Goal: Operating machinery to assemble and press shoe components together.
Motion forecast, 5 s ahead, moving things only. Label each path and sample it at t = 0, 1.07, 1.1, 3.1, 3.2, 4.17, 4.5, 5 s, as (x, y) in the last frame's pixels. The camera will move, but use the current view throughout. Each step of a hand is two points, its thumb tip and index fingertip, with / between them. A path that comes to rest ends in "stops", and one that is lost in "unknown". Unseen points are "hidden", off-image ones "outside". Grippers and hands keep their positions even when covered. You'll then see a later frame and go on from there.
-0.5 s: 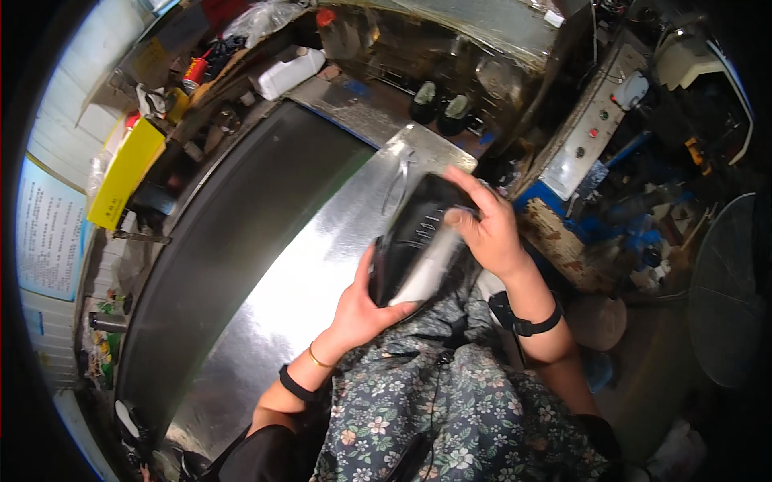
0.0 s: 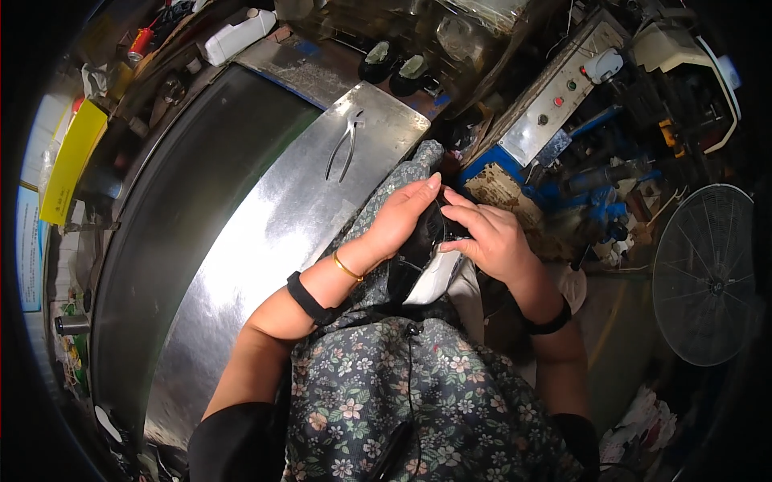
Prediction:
black shoe with white insole: (426, 255) (403, 256) (402, 257) (392, 252) (388, 252) (677, 187) (668, 173) (662, 172)
left hand: (435, 179)/(451, 197) (402, 219)/(398, 189) (402, 219)/(397, 189) (388, 173)/(391, 185) (377, 174)/(389, 186) (385, 264)/(389, 247) stops
right hand: (442, 248)/(448, 210) (448, 224)/(423, 232) (439, 225)/(415, 238) (410, 164)/(410, 162) (408, 177)/(406, 171) (659, 204)/(678, 189) (650, 197)/(665, 176) (636, 185)/(656, 174)

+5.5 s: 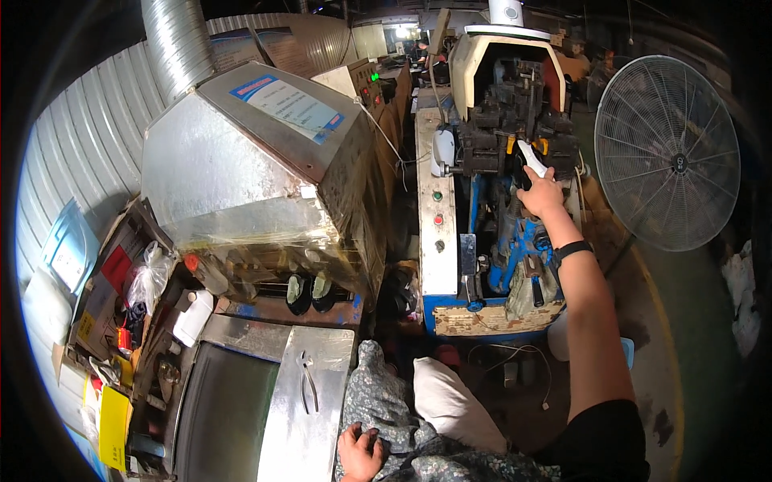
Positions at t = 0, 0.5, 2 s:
right hand: (521, 192)/(527, 165) (524, 182)/(528, 155) (522, 172)/(527, 146)

